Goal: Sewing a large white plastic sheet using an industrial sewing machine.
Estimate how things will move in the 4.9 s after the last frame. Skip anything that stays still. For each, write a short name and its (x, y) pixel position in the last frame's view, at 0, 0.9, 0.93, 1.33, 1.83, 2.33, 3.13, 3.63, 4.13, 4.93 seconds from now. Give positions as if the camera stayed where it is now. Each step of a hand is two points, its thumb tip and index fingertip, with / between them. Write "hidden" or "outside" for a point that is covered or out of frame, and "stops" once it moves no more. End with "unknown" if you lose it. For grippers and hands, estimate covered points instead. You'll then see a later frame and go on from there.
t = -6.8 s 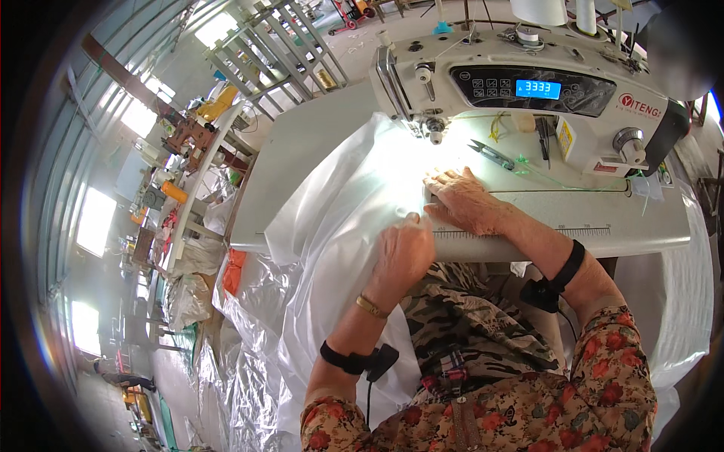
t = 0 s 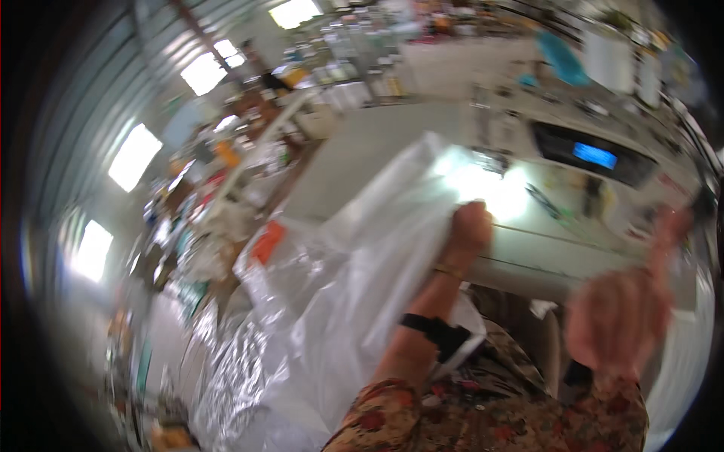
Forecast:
large white plastic sheet: (356, 277) (396, 241) (397, 243) (378, 265) (405, 284) (404, 278) (393, 292) (404, 295) (412, 295) (408, 285)
left hand: (487, 214)/(484, 215) (490, 210)/(485, 211) (491, 210)/(486, 211) (496, 209)/(489, 207) (422, 365)/(426, 354) (392, 351)/(373, 338) (304, 291)/(299, 299) (281, 291)/(276, 300) (316, 356)/(314, 363) (363, 356)/(348, 348)
right hand: (669, 316)/(666, 234) (552, 296)/(568, 263) (553, 297)/(568, 266) (556, 305)/(569, 302) (489, 315)/(496, 296) (435, 315)/(442, 318) (462, 324)/(462, 331) (469, 347)/(455, 356) (499, 347)/(507, 338) (450, 349)/(448, 340)

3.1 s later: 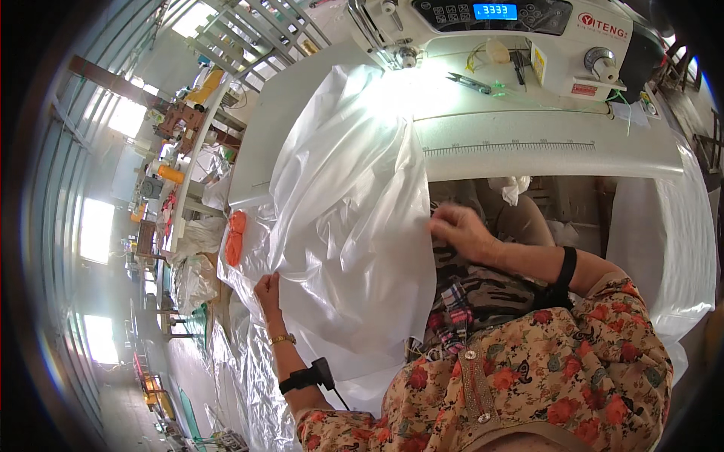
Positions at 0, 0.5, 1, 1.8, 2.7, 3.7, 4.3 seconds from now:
large white plastic sheet: (351, 232) (357, 228) (367, 226) (361, 219) (331, 230) (354, 227) (375, 210)
left hand: (274, 271)/(274, 280) (252, 279)/(253, 290) (309, 327)/(312, 336) (354, 309)/(338, 307) (228, 406)/(215, 394) (229, 305)/(232, 311) (295, 271)/(291, 260)
right hand: (424, 233)/(431, 242) (433, 249)/(424, 265) (477, 245)/(483, 234) (429, 266)/(423, 258) (379, 273)/(370, 258) (394, 363)/(392, 363) (459, 155)/(443, 147)

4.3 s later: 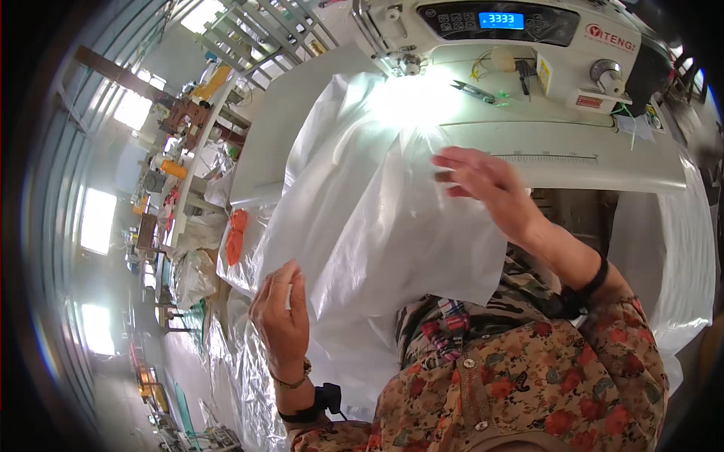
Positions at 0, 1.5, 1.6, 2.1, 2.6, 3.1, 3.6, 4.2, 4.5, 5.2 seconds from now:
large white plastic sheet: (373, 220) (368, 231) (367, 233) (377, 222) (372, 233) (369, 234) (365, 236) (372, 239) (375, 238) (362, 239)
left hand: (293, 277)/(289, 266) (382, 300)/(377, 293) (376, 297)/(377, 293) (374, 291)/(374, 292) (388, 300)/(385, 304) (394, 302)/(394, 304) (388, 298)/(391, 292) (417, 299)/(419, 298) (409, 295)/(415, 298) (383, 294)/(383, 293)
right hand: (459, 168)/(444, 159) (411, 333)/(404, 312) (452, 242)/(450, 235) (489, 222)/(490, 218) (432, 294)/(440, 289) (424, 327)/(433, 322) (454, 282)/(464, 292) (421, 343)/(435, 335) (414, 352)/(416, 341) (425, 268)/(417, 245)

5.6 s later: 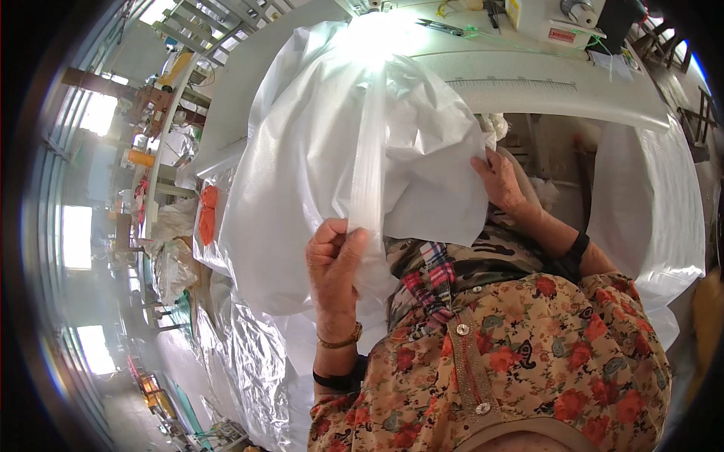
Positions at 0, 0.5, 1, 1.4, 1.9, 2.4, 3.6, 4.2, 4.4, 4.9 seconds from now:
large white plastic sheet: (339, 169) (315, 183) (309, 184) (315, 186) (300, 200) (283, 213) (322, 234) (328, 240) (326, 237) (338, 222)
left hand: (360, 230)/(360, 232) (386, 233)/(383, 237) (366, 235)/(365, 243) (356, 230)/(354, 239) (357, 222)/(353, 232) (354, 211)/(352, 221) (382, 318)/(346, 293) (298, 341)/(300, 341) (284, 330)/(283, 329) (378, 310)/(365, 314)
right hand: (471, 162)/(473, 153) (421, 284)/(440, 270) (441, 302)/(456, 286) (515, 194)/(510, 179) (379, 299)/(381, 291) (367, 312)/(368, 296) (427, 280)/(430, 262) (366, 335)/(352, 324) (375, 371)/(366, 363) (386, 375)/(398, 347)

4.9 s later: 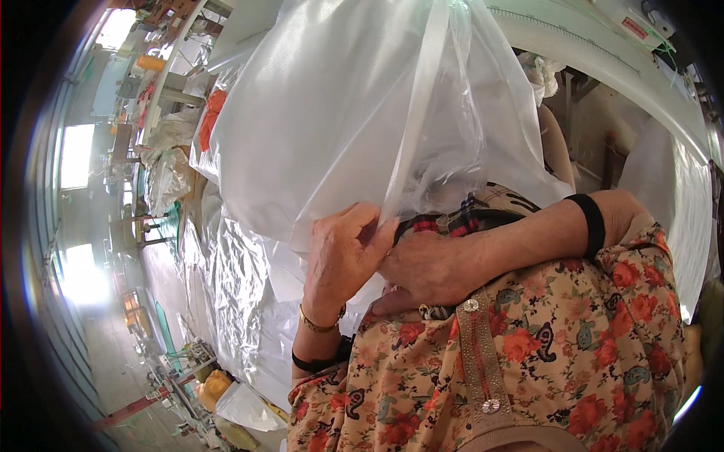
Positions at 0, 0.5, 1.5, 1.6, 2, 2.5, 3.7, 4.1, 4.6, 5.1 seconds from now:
large white plastic sheet: (368, 119) (355, 123) (359, 130) (362, 129) (367, 127) (366, 127) (313, 161) (316, 160) (322, 144) (302, 39)
left hand: (390, 232)/(373, 232) (342, 236)/(340, 231) (388, 245)/(391, 237) (387, 246)/(391, 239) (390, 238)/(390, 247) (383, 249)/(377, 256) (377, 254)/(376, 250) (370, 251)/(374, 249) (359, 239)/(365, 246) (212, 209)/(211, 204)
right hand: (382, 312)/(400, 281) (511, 157)/(514, 146) (416, 282)/(408, 262) (414, 285)/(410, 267) (422, 294)/(411, 284) (549, 211)/(559, 198) (398, 287)/(395, 272) (395, 287)/(391, 276) (391, 282)/(377, 264) (243, 127)/(226, 111)

